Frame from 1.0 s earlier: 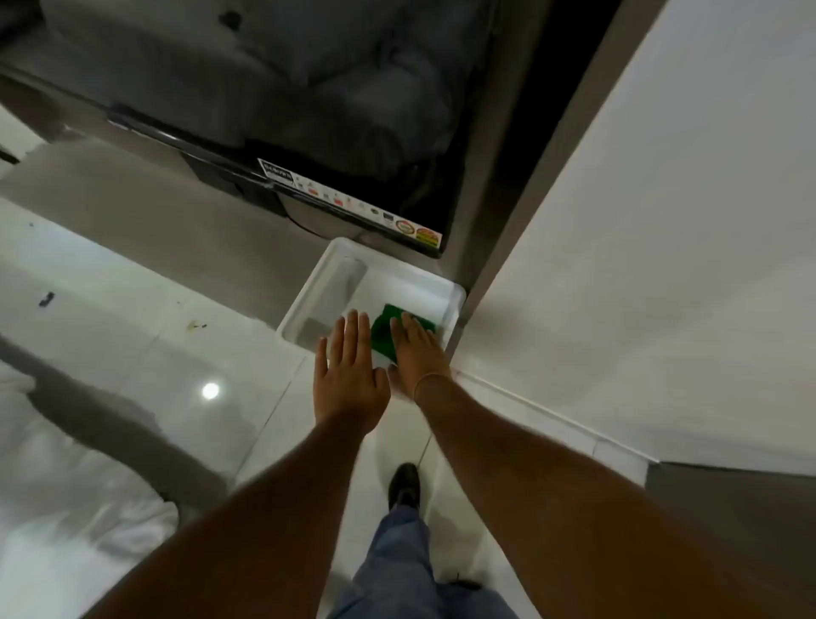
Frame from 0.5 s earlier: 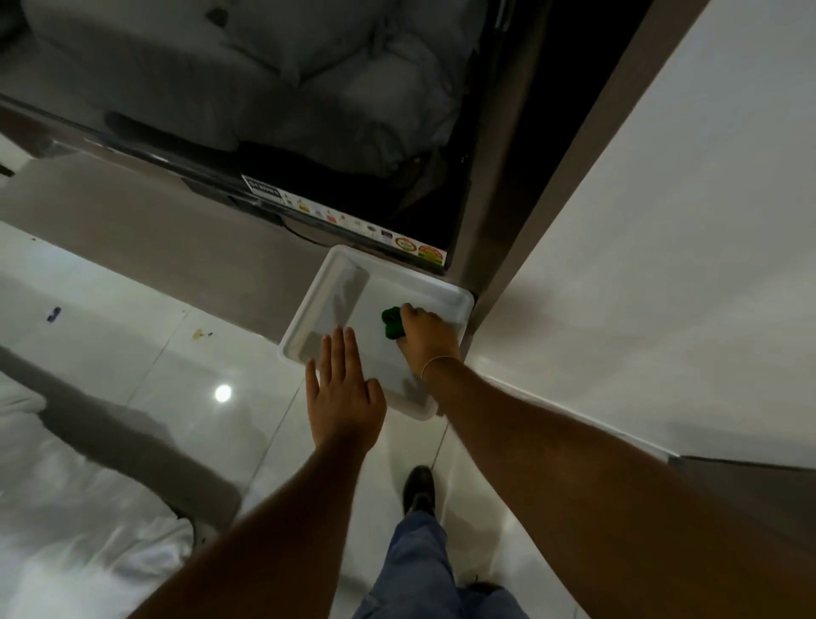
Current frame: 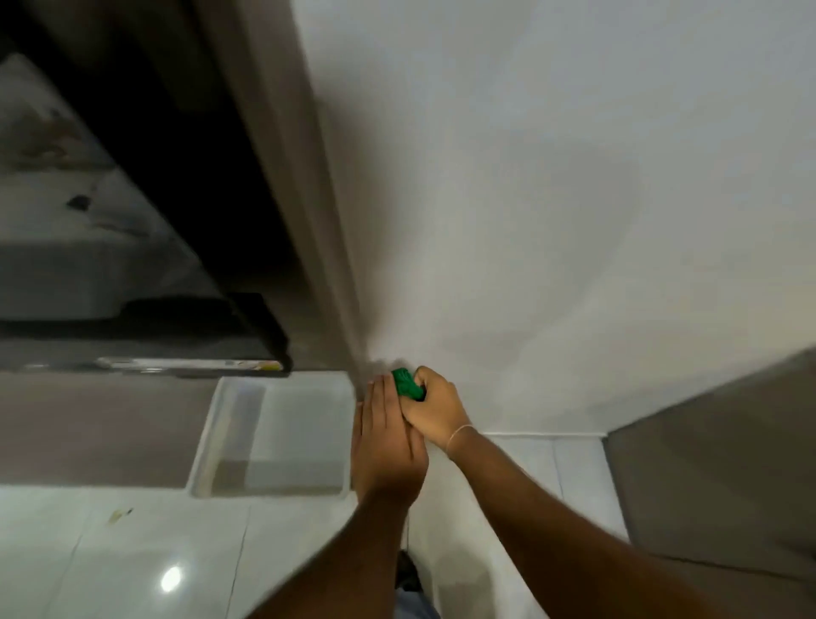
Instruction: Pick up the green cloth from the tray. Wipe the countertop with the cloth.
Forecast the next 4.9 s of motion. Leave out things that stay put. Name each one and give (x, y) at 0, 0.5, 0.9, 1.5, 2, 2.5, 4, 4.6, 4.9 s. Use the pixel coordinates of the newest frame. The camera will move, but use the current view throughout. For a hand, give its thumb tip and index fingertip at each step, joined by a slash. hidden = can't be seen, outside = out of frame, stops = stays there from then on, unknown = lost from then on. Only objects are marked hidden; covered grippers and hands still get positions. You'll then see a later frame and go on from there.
green cloth: (408, 384) (742, 489) outside outside outside outside outside outside outside
left hand: (406, 418)/(386, 380) (718, 472)/(739, 417) outside outside outside outside outside outside outside
right hand: (397, 396)/(409, 401) (744, 473)/(740, 473) outside outside outside outside outside outside outside

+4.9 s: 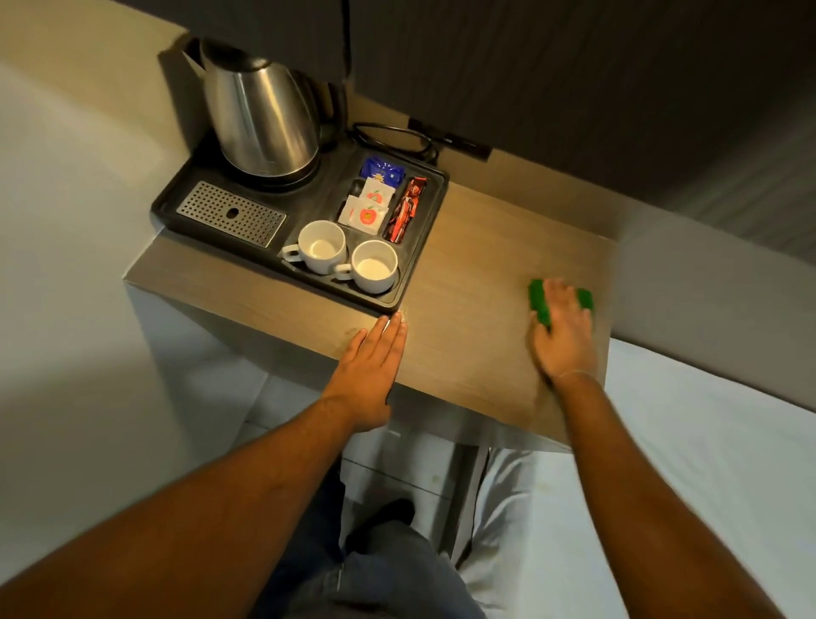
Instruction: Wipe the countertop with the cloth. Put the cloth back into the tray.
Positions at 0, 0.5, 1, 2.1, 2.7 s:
green cloth: (560, 304) (496, 389) (452, 339) outside outside
left hand: (387, 396)/(401, 319) (393, 393)/(397, 320) (392, 395)/(398, 322) outside outside
right hand: (545, 320)/(556, 281) (489, 421)/(487, 362) (431, 365)/(436, 308) outside outside

